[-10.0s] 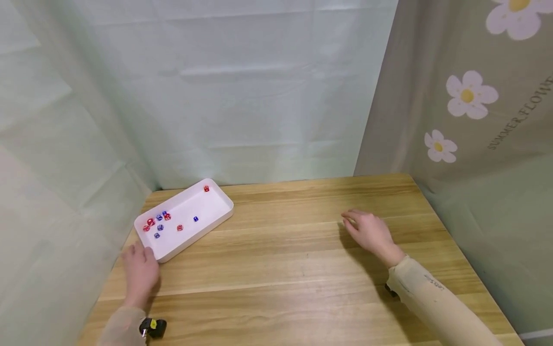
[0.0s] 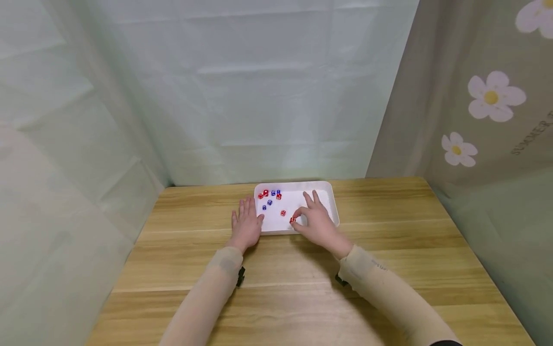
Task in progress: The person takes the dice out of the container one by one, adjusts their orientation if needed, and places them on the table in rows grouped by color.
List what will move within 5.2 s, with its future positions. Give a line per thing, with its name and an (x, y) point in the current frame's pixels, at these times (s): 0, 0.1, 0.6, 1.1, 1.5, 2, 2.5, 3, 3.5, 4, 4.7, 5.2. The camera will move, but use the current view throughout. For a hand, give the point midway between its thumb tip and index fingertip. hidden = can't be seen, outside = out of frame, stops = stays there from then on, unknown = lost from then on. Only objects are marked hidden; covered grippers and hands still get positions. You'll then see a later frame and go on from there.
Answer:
red die: (292, 220) (289, 224) (280, 235) (272, 246) (268, 254) stops
right hand: (284, 224) (281, 227) (271, 239) (263, 250) (258, 257) (256, 256) (257, 257) (257, 256) (257, 256) (258, 255) (264, 239) (272, 228)

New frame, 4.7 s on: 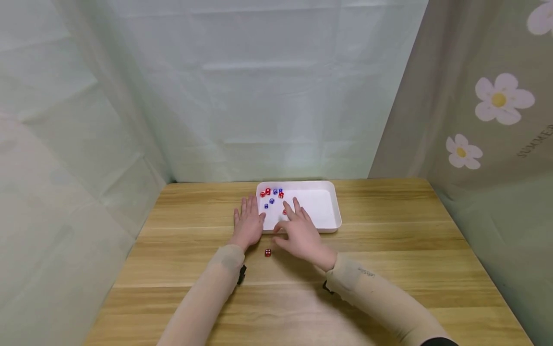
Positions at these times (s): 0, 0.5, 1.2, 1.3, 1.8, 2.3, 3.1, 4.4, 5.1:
right hand: (265, 238) (273, 227) (279, 219) (279, 218) stops

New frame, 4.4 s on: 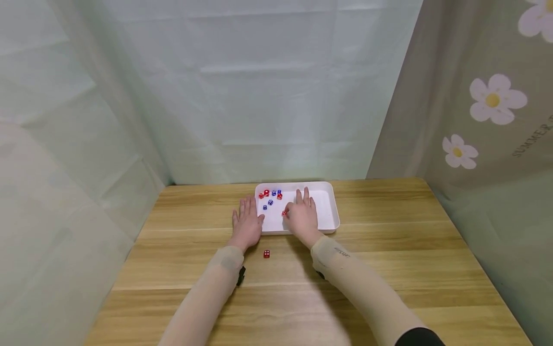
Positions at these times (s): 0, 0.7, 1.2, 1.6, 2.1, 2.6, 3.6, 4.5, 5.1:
red die: (283, 213) (282, 213) (283, 211) (284, 212) (285, 216) (283, 225) (277, 246) (275, 252) (273, 252)
right hand: (276, 216) (276, 216) (276, 212) (277, 215) (278, 220) (276, 226) (268, 249) (266, 255) (266, 255)

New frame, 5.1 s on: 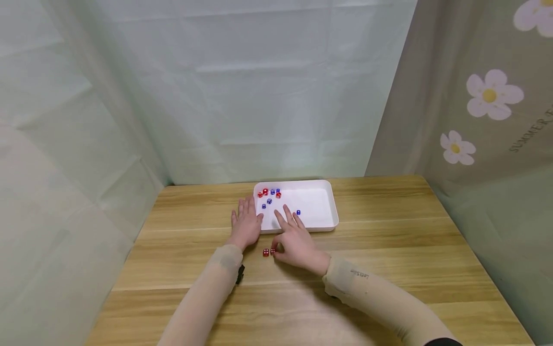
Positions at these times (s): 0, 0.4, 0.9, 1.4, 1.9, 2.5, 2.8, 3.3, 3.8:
right hand: (265, 254) (264, 255) (264, 255) (264, 251) (266, 245) (268, 237) (271, 231) (275, 216) (275, 202)

